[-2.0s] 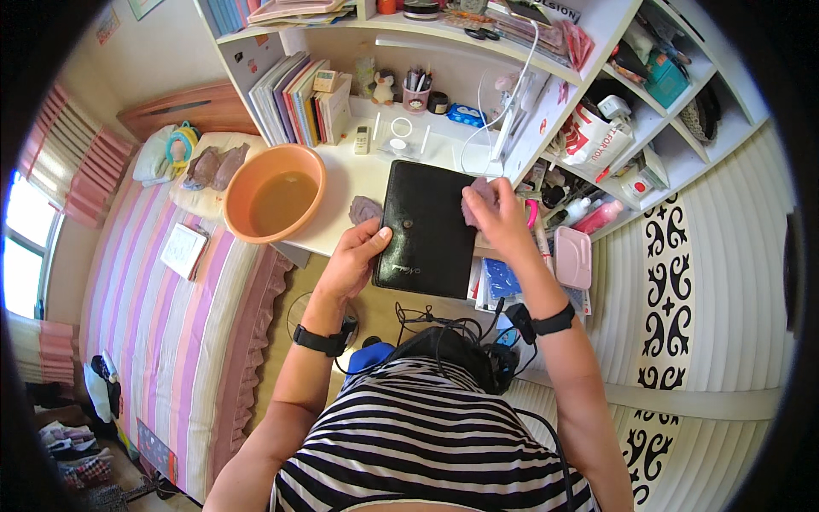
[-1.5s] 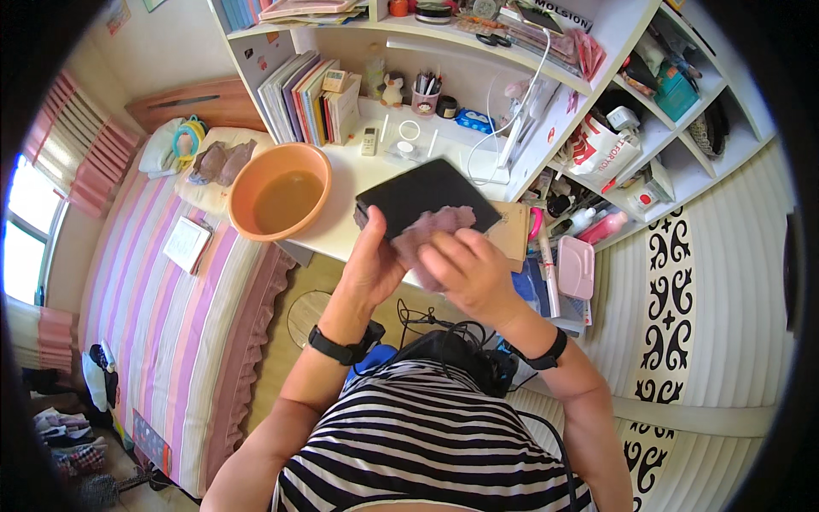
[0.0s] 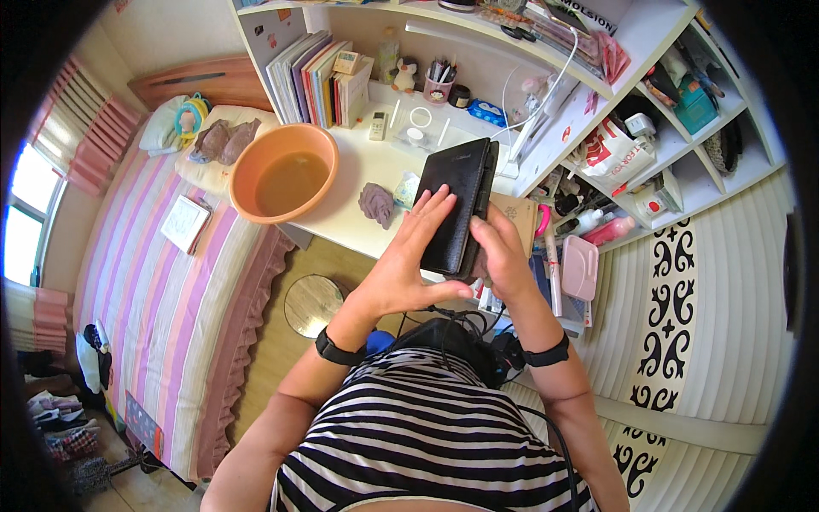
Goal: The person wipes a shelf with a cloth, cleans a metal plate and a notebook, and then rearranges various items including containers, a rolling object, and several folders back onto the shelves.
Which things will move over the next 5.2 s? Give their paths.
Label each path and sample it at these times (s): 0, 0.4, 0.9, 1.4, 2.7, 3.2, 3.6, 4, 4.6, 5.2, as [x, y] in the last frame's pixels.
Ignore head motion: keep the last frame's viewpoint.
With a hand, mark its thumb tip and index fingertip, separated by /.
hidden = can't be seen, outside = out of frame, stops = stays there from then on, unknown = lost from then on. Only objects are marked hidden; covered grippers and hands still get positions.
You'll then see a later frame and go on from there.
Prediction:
black leather notebook: [457, 207] [430, 197] [433, 192] [421, 186] [411, 186] [409, 191] [402, 194] [396, 196] [401, 196] [403, 195]
purple cleaning cloth: [476, 269] [480, 278] [509, 261] [536, 244] [533, 235] [529, 237] [521, 239] stops
left hand: [466, 302]/[443, 207] [377, 250]/[376, 206] [375, 263]/[394, 228] [366, 274]/[381, 232] [356, 275]/[376, 235] [422, 286]/[405, 238] [427, 282]/[415, 246] [423, 285]/[409, 248] [420, 286]/[406, 245] [422, 283]/[413, 252]
right hand: [473, 231]/[456, 217] [499, 240]/[483, 218] [526, 235]/[508, 210] [528, 225]/[507, 197] [522, 217]/[499, 191] [517, 216]/[492, 192] [508, 219]/[484, 193] stops

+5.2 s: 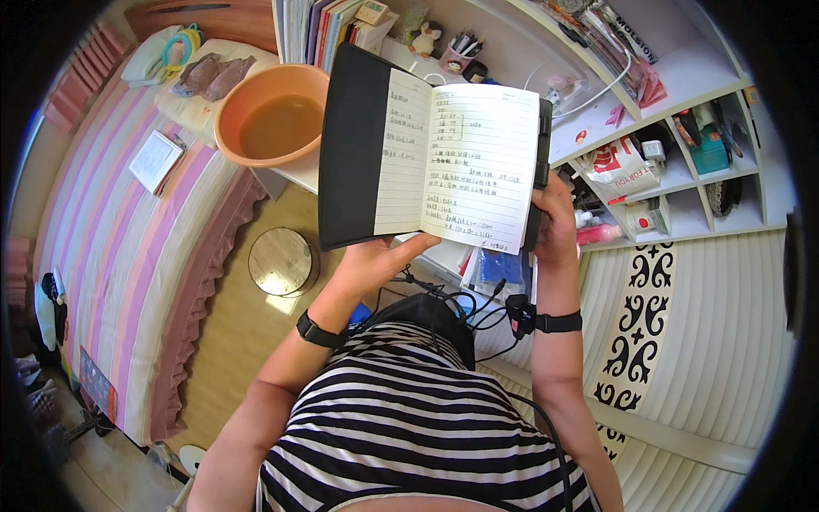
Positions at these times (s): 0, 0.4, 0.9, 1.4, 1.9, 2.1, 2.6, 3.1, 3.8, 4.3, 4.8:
black leather notebook: [431, 156] [434, 159] [435, 157] [436, 163] [438, 169] [436, 170] [439, 173] [444, 169] [475, 171] [449, 156] [451, 156]
purple cleaning cloth: [543, 229] [543, 230] [543, 230] [498, 252] [491, 257] [489, 257] [501, 260] hidden hidden hidden hidden
left hand: [437, 256]/[432, 220] [434, 259]/[431, 218] [411, 244]/[412, 215] [429, 254]/[422, 230] [433, 258]/[422, 219] [428, 253]/[420, 224] [391, 245]/[405, 217] [394, 255]/[404, 211] [426, 267]/[421, 180] [338, 252]/[400, 182] [366, 239]/[412, 185]
right hand: [531, 205]/[510, 177] [534, 209]/[514, 178] [535, 209]/[515, 179] [510, 202]/[492, 179] [496, 204]/[480, 185] [500, 203]/[485, 188] [514, 207]/[497, 191] [529, 217]/[513, 191] [503, 208]/[492, 189] [536, 211]/[520, 187] [551, 223]/[536, 194]

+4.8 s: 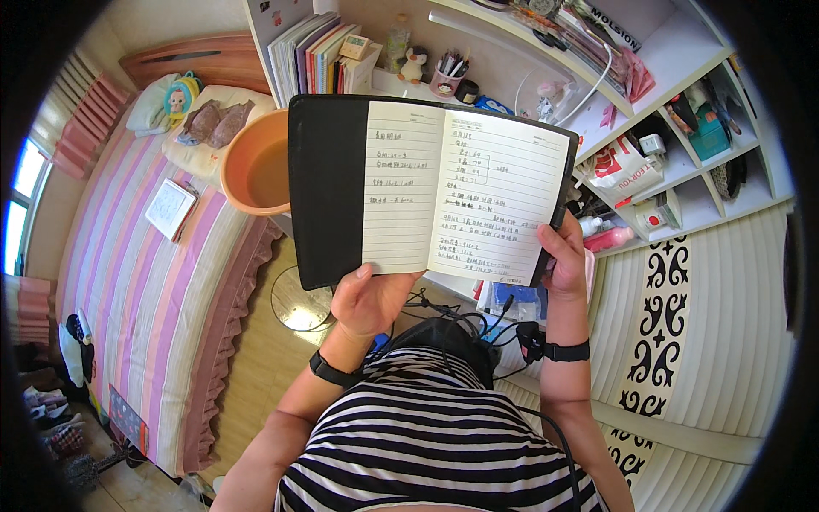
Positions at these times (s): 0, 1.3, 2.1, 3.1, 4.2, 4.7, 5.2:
black leather notebook: [433, 192] [432, 194] [431, 192] [436, 199] [456, 211] [457, 203] [473, 176]
purple cleaning cloth: hidden hidden hidden hidden [493, 295] [465, 211] [511, 221]
right hand: [541, 241]/[525, 214] [543, 242]/[526, 215] [541, 242]/[524, 216] [539, 239]/[521, 215] [515, 241]/[496, 229] [448, 259]/[445, 225] [506, 262]/[504, 229]

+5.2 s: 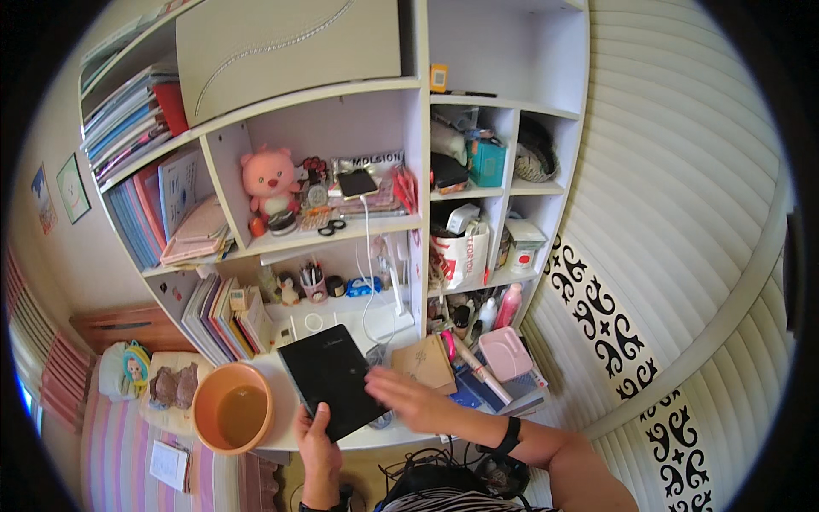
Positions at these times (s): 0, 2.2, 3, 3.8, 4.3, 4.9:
purple cleaning cloth: [381, 388] [529, 317] [341, 426] stops
pink folding mirror: [505, 353] [505, 353] [505, 353] [494, 352] [523, 339] [377, 407]
left hand: [325, 417]/[326, 405] [318, 442]/[326, 437] [297, 483]/[303, 480] [347, 461]/[351, 458] [353, 457]/[357, 454] [377, 442]/[383, 440]
right hand: [395, 418]/[372, 401] [501, 302]/[497, 280] [360, 410]/[368, 402] [493, 372]/[503, 365] [529, 350]/[528, 348] [405, 436]/[412, 396]

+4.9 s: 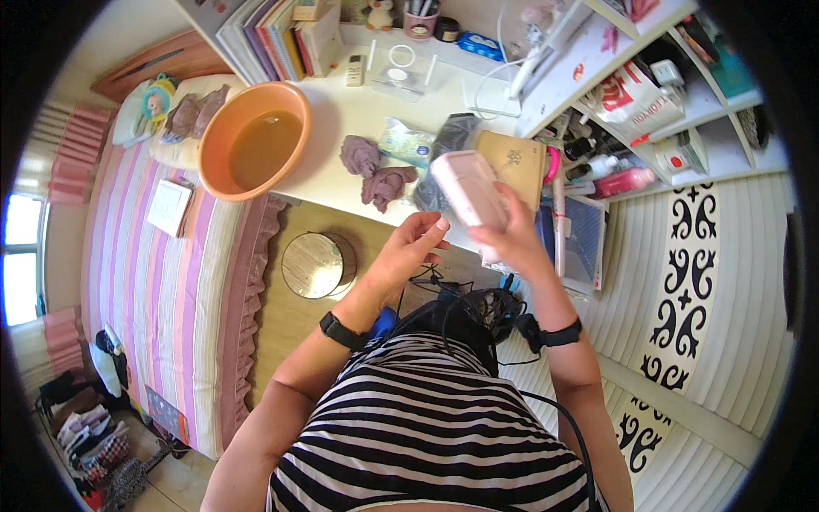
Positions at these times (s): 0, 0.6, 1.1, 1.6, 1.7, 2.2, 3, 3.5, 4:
purple cleaning cloth: [386, 187] [374, 189] [346, 180] [344, 154] [345, 166] [421, 109] [377, 196] [401, 142] [393, 145]
pink folding mirror: [471, 196] [260, 249] [232, 253] [265, 254] [269, 268] [316, 311] [295, 305] [295, 346] [312, 317]
left hand: [438, 237]/[442, 234] [281, 271]/[288, 265] [278, 263]/[287, 255] [333, 234]/[337, 224] [344, 237]/[341, 227] [395, 244]/[371, 247] [342, 222]/[341, 211] [333, 214]/[338, 204] [338, 197]/[349, 189]
right hand: [472, 246]/[501, 199] [368, 210]/[378, 194] [349, 207]/[348, 183] [350, 185]/[353, 170] [350, 208]/[354, 193] [408, 138]/[421, 123] [372, 240]/[385, 225] [392, 182]/[409, 163] [382, 194]/[394, 179]

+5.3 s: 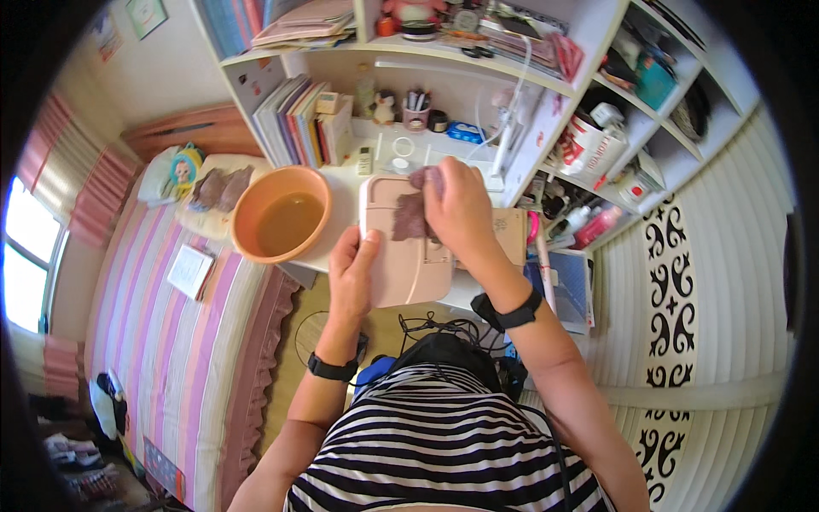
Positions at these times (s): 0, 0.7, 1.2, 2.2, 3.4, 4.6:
purple cleaning cloth: [417, 206] [440, 239] [397, 287] [421, 258] [437, 269] [563, 257]
pink folding mirror: [406, 241] [388, 228] [393, 216] [375, 201] [360, 222] [520, 195]
left hand: [371, 246]/[381, 247] [355, 209]/[385, 226] [356, 223]/[383, 237] [344, 225]/[374, 224] [331, 237]/[341, 230] [469, 178]/[490, 188]
right hand: [420, 196]/[431, 187] [445, 236]/[450, 213] [397, 299]/[389, 278] [425, 265]/[423, 243] [430, 258]/[434, 260] [543, 260]/[560, 209]

